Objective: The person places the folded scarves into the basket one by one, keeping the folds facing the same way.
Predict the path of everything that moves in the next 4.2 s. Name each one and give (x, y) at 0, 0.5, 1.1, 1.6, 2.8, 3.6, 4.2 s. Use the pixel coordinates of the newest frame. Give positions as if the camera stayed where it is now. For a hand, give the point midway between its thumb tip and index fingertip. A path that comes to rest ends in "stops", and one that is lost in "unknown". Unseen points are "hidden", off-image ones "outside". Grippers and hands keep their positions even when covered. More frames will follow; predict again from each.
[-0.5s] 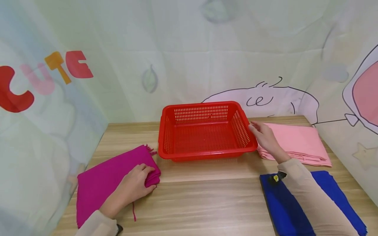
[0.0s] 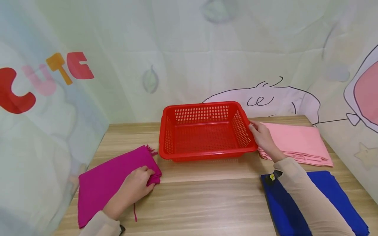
magenta folded scarf: (118, 181) (119, 181) (119, 182) (119, 182) (120, 185) (121, 188) (122, 189)
left hand: (148, 178) (146, 179) (147, 179) (146, 180) (147, 188) (148, 193) (149, 196)

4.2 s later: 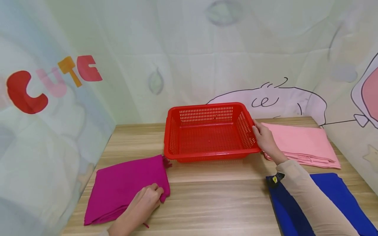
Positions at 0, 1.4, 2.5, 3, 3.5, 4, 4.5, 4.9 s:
magenta folded scarf: (128, 187) (135, 192) (139, 195) (142, 196) (146, 197) (149, 197) (153, 198) (155, 199)
left hand: (154, 195) (159, 202) (165, 207) (171, 211) (173, 209) (178, 210) (185, 220) (187, 218)

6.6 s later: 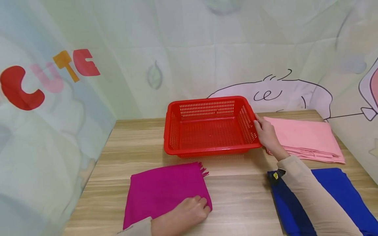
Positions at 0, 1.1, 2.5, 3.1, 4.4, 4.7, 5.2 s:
magenta folded scarf: (167, 195) (174, 195) (181, 196) (185, 196) (189, 197) stops
left hand: (200, 224) (208, 225) (215, 226) (219, 227) (221, 229) stops

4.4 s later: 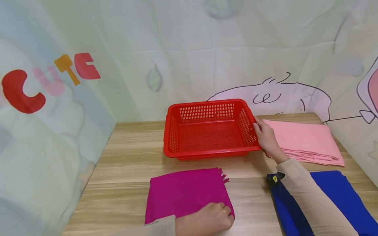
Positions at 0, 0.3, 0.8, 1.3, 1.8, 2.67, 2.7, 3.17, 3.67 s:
magenta folded scarf: (188, 200) (189, 200) (189, 200) (192, 201) (195, 201) (201, 202) (200, 202) (204, 203) (207, 203)
left hand: (221, 233) (223, 232) (224, 232) (226, 233) (230, 233) outside outside outside outside

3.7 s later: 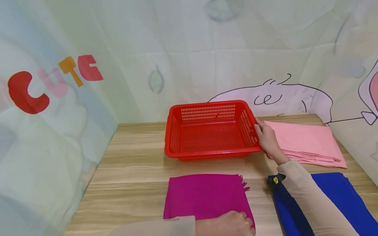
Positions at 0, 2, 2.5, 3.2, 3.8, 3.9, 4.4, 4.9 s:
left hand: outside outside outside outside (234, 214) (232, 211) (217, 193) (203, 183)
right hand: (247, 120) (247, 120) (247, 122) (252, 128) (253, 140) (253, 142) (250, 155) (245, 164)

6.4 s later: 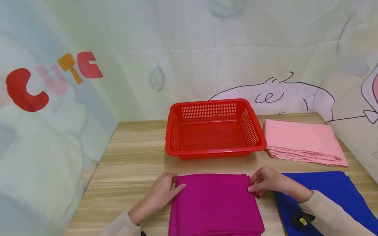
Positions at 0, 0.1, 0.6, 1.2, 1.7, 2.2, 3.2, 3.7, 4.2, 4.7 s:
left hand: (175, 180) (175, 181) (174, 181) (173, 185) (176, 189) (176, 191) (177, 193) stops

